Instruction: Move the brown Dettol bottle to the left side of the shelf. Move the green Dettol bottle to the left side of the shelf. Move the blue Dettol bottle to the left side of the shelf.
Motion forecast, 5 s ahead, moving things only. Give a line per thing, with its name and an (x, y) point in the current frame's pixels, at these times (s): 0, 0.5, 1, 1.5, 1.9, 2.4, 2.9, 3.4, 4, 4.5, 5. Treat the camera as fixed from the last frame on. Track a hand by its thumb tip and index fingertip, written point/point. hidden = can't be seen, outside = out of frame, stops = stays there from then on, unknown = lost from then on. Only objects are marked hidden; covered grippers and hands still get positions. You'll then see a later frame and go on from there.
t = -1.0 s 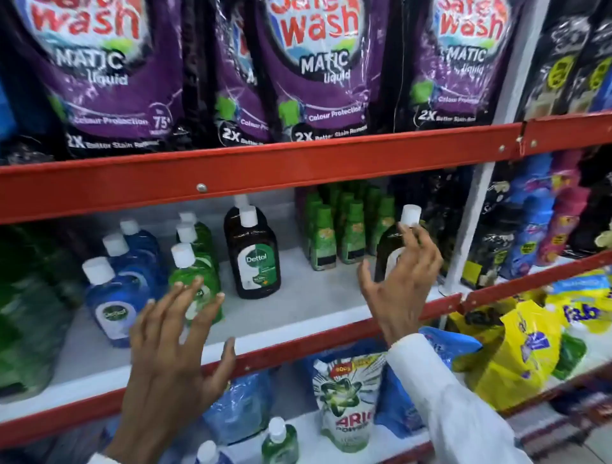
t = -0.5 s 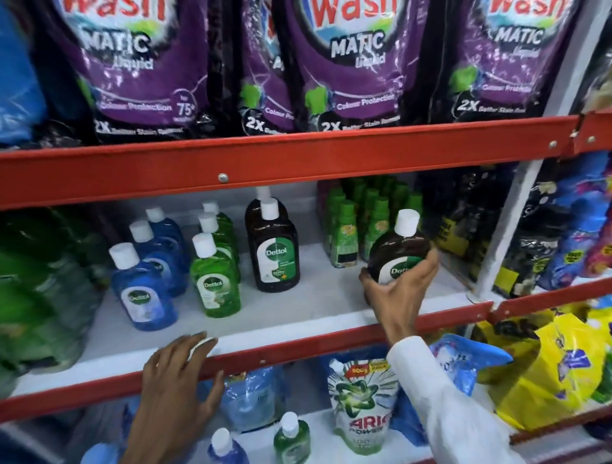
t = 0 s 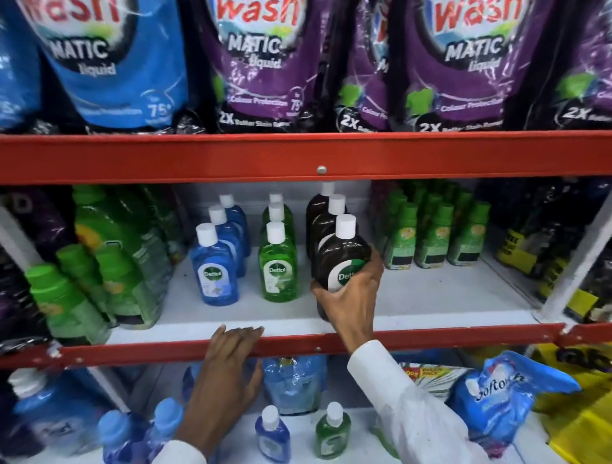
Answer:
small green Dettol bottle: (332, 432) (332, 432) (331, 434) (297, 321) (278, 290) stops
small blue Dettol bottle: (273, 436) (273, 436) (273, 436) (273, 436) (273, 436) (273, 436) (270, 439) (225, 377) (199, 294) (206, 294) (214, 290)
left hand: (260, 364)/(261, 333) (255, 367)/(257, 331) (249, 370)/(253, 330) (246, 372)/(251, 331) (238, 374)/(251, 331) (237, 375)/(244, 331) (201, 383)/(201, 336) (181, 379)/(189, 333) (158, 381)/(170, 336) (191, 322)/(189, 305) (200, 320)/(193, 307)
right hand: (311, 285)/(366, 245) (328, 299)/(384, 272) (337, 449)/(330, 424) (289, 337)/(304, 300) (275, 289)/(286, 266) (283, 298)/(295, 256) (266, 453)/(269, 424) (219, 388)/(232, 353) (190, 294)/(203, 266) (213, 321)/(223, 305) (229, 315)/(233, 300)

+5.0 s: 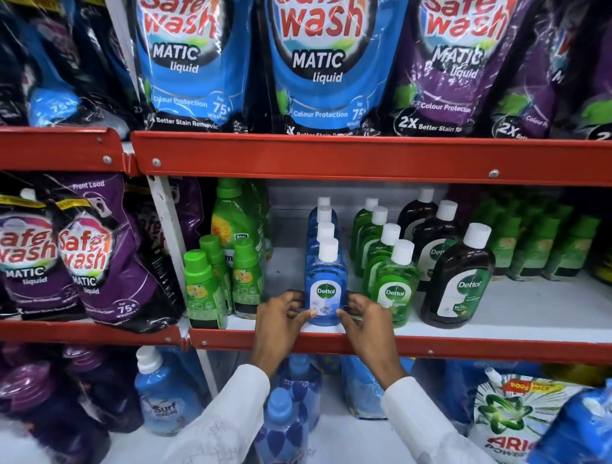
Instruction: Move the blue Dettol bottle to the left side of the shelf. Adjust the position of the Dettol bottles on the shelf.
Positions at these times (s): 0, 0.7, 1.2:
left hand: (316, 313)/(308, 300) (380, 315)/(369, 295) (381, 311)/(373, 301)
right hand: (340, 311)/(342, 297) (413, 318)/(413, 300) (407, 313)/(403, 305)

